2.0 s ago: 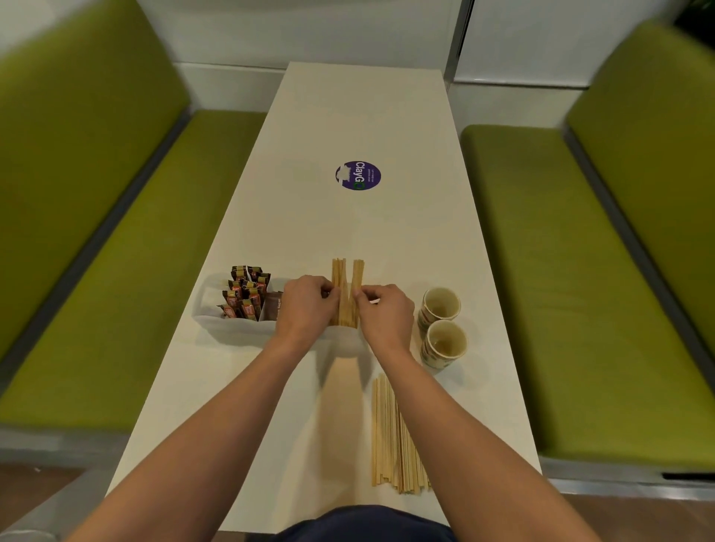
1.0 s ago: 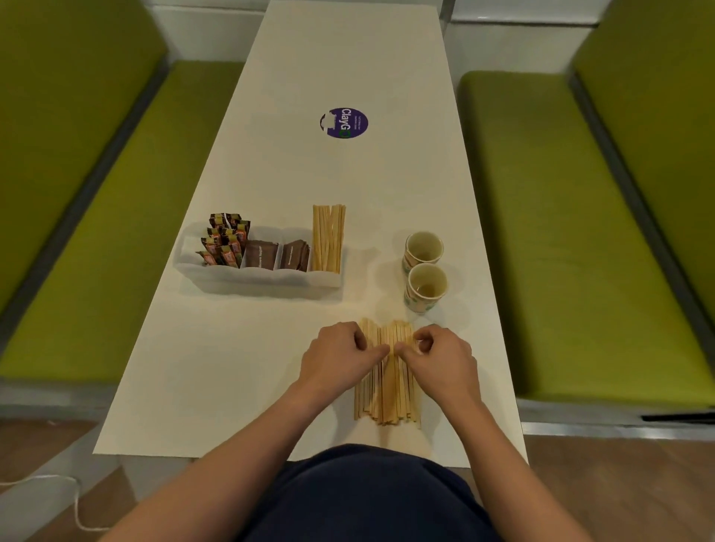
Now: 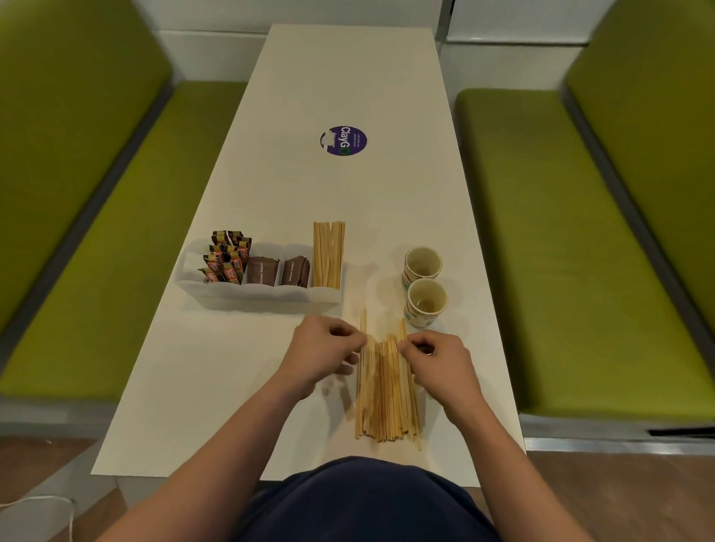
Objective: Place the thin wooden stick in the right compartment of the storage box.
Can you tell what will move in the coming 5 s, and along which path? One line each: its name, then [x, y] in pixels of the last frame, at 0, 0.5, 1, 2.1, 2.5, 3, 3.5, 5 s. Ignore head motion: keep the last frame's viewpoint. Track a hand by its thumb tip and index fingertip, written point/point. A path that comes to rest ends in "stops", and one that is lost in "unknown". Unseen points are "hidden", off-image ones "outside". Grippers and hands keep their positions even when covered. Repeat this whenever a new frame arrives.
thin wooden sticks: [362, 352] [318, 245] [312, 254] hidden hidden hidden hidden hidden
thin wooden sticks: [406, 367] [386, 333] [338, 229] hidden hidden hidden hidden hidden
thin wooden sticks: hidden hidden hidden hidden hidden [359, 377] [325, 249] hidden
thin wooden sticks: hidden hidden hidden hidden hidden [405, 374] [393, 341] hidden
left hand: [363, 339]/[363, 343] [318, 226]/[318, 229] [322, 242]/[318, 246] [365, 336]/[357, 340] [386, 363]/[368, 367] [367, 356]/[362, 360] [324, 237]/[326, 239] [327, 255]/[324, 257]
right hand: [402, 340]/[396, 346] [394, 310]/[388, 310] [348, 205]/[343, 207] [383, 336]/[388, 336] [393, 359]/[405, 357] [400, 348]/[398, 351] [393, 325]/[388, 327] [348, 255]/[355, 257]

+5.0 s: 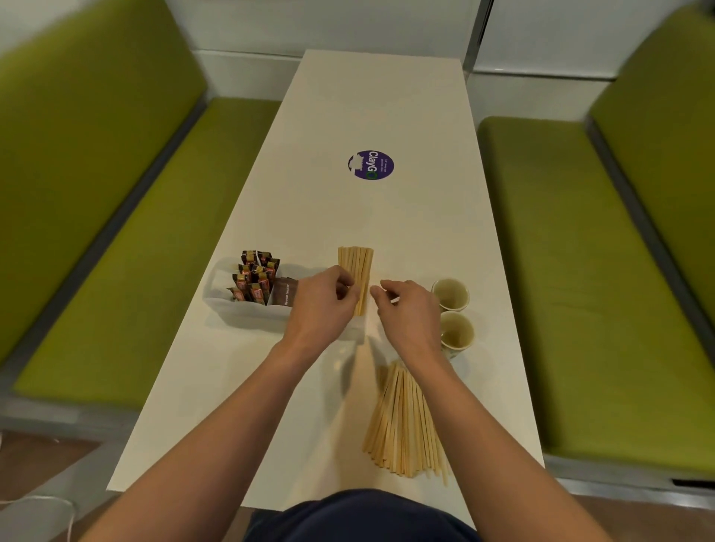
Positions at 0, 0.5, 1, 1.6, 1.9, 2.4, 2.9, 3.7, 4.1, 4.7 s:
thin wooden sticks: hidden hidden [377, 414] [357, 287] [340, 269] hidden hidden hidden hidden hidden
thin wooden sticks: hidden hidden [423, 413] [426, 386] [409, 341] [363, 266] hidden hidden hidden hidden
thin wooden sticks: hidden hidden hidden hidden hidden hidden hidden [384, 415] [374, 406] [368, 401]
left hand: [355, 283]/[352, 285] [403, 394]/[385, 387] [388, 395]/[390, 399] [355, 274]/[357, 275] [339, 254]/[340, 256] [344, 272]/[342, 274] [340, 282]/[340, 280] [394, 395]/[387, 395] [381, 388]/[382, 392] [375, 384]/[376, 389]
right hand: [377, 284]/[382, 285] [428, 395]/[439, 387] [422, 395]/[423, 396] [426, 372]/[422, 370] [417, 336]/[414, 333] [372, 258]/[369, 256] [368, 285]/[372, 285] [417, 395]/[425, 393] [420, 392]/[419, 391] [425, 385]/[422, 389]

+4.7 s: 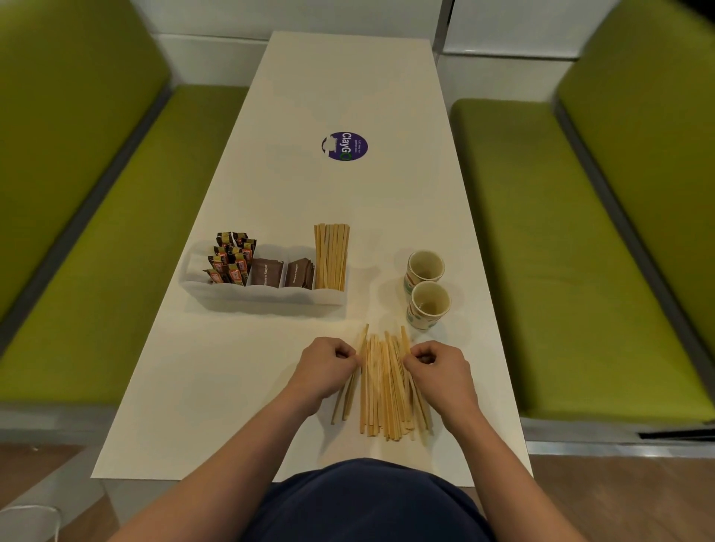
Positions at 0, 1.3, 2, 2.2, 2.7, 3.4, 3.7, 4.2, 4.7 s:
thin wooden sticks: [352, 372] [323, 251] hidden hidden hidden hidden hidden hidden hidden
thin wooden sticks: [413, 374] [346, 233] hidden hidden hidden hidden hidden hidden hidden
thin wooden sticks: hidden hidden hidden hidden hidden [360, 378] [357, 332] [319, 244] hidden
thin wooden sticks: hidden hidden hidden hidden hidden [411, 375] [403, 359] [384, 294] [344, 246]
left hand: [357, 356]/[359, 360] [321, 248]/[318, 249] [316, 249]/[312, 246] [326, 272]/[326, 270] [391, 364]/[366, 369] [365, 363]/[363, 369] [357, 324]/[357, 326] [322, 240]/[322, 243] [327, 252]/[323, 254]
right hand: [405, 353]/[402, 357] [355, 218]/[354, 217] [346, 256]/[351, 253] [370, 305]/[369, 303] [392, 364]/[407, 365] [409, 357]/[405, 364] [401, 346]/[399, 351] [389, 287]/[387, 285] [348, 233]/[347, 233]

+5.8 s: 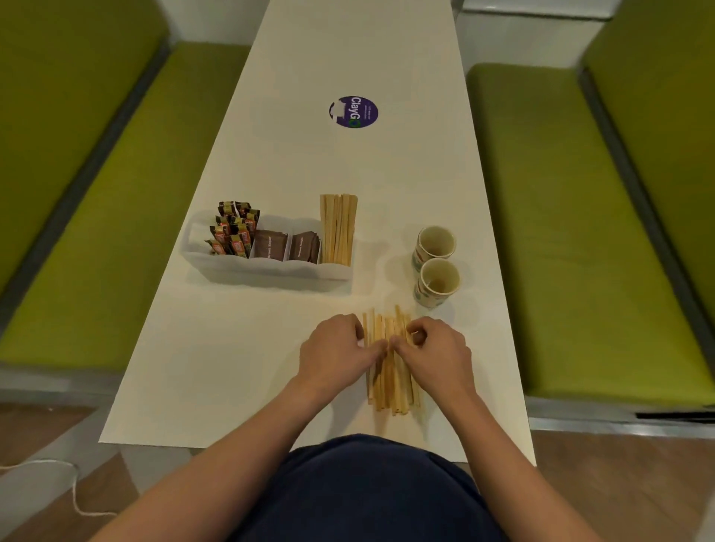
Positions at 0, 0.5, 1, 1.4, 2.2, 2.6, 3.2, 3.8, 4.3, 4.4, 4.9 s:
thin wooden sticks: hidden [359, 354] [357, 353] [352, 323] [321, 226] hidden hidden hidden hidden hidden hidden
thin wooden sticks: hidden [404, 355] [406, 350] [397, 338] [366, 202] [351, 225] hidden hidden hidden hidden hidden
thin wooden sticks: hidden hidden hidden hidden hidden hidden hidden hidden [363, 353] [362, 352] [325, 223]
thin wooden sticks: hidden hidden hidden hidden hidden hidden hidden hidden [415, 358] [417, 357] [394, 313]
left hand: [389, 335]/[363, 333] [370, 334]/[368, 338] [366, 339]/[361, 343] [354, 308]/[355, 311] [326, 218]/[324, 218] [322, 222]/[321, 221] [325, 238]/[324, 236] [382, 339]/[365, 340] [368, 336]/[367, 340] [367, 335]/[365, 338] [323, 213]/[325, 213]
right hand: [394, 333]/[407, 328] [394, 332]/[398, 337] [401, 330]/[398, 334] [395, 324]/[392, 326] [371, 187]/[371, 186] [353, 216]/[351, 219] [373, 249]/[377, 244] [399, 336]/[408, 335] [410, 337]/[407, 341] [410, 336]/[406, 338] [398, 296]/[394, 296]

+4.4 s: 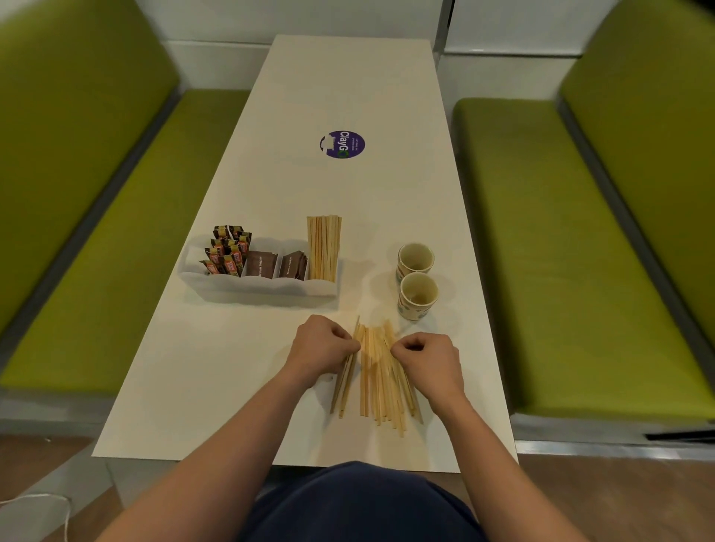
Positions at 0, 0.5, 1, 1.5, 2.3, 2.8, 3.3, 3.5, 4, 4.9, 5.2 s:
thin wooden sticks: [347, 364] [309, 242] [313, 241] hidden hidden hidden hidden hidden hidden hidden hidden
thin wooden sticks: [400, 368] [374, 324] [351, 214] [333, 238] hidden hidden hidden hidden hidden hidden hidden
thin wooden sticks: hidden hidden hidden hidden hidden hidden [348, 369] [344, 359] [307, 225] hidden hidden
thin wooden sticks: hidden hidden hidden hidden hidden hidden [385, 371] [385, 370] [372, 324] [327, 248] hidden
left hand: [352, 348]/[350, 351] [307, 233]/[309, 233] [315, 231]/[315, 231] [312, 245]/[311, 244] [341, 314]/[331, 315] [365, 353]/[358, 350] [355, 354]/[355, 361] [348, 346]/[351, 348] [307, 215]/[310, 217] [306, 247]/[305, 245] [304, 256]/[307, 253]
right hand: [393, 348]/[390, 350] [378, 308]/[374, 307] [360, 200]/[359, 198] [340, 225]/[337, 226] [362, 310]/[368, 306] [387, 359]/[391, 363] [379, 351]/[381, 352] [382, 353]/[382, 352] [374, 314]/[371, 310] [333, 245]/[329, 249] [334, 246]/[335, 251]

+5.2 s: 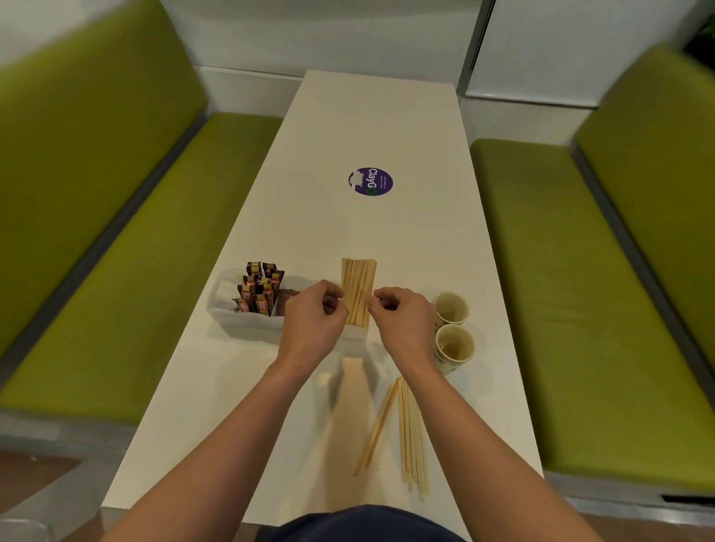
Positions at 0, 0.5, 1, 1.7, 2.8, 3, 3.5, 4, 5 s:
thin wooden sticks: [377, 427] [380, 425] [380, 403] [354, 332] hidden hidden hidden hidden hidden
thin wooden sticks: hidden hidden [418, 425] [415, 389] [371, 289] [369, 294] hidden hidden hidden
left hand: [340, 302]/[343, 299] [396, 404]/[379, 399] [377, 413]/[374, 411] [357, 316]/[358, 313] [346, 297]/[344, 286] [345, 294]/[342, 286] [347, 309]/[349, 296] [418, 428]/[390, 422] [361, 404]/[364, 398]
right hand: [372, 294]/[371, 298] [405, 403]/[420, 398] [414, 410]/[414, 416] [416, 383]/[414, 384] [378, 286]/[377, 286] [370, 295]/[371, 295] [385, 321]/[388, 314] [415, 424]/[425, 411] [409, 429]/[420, 426]

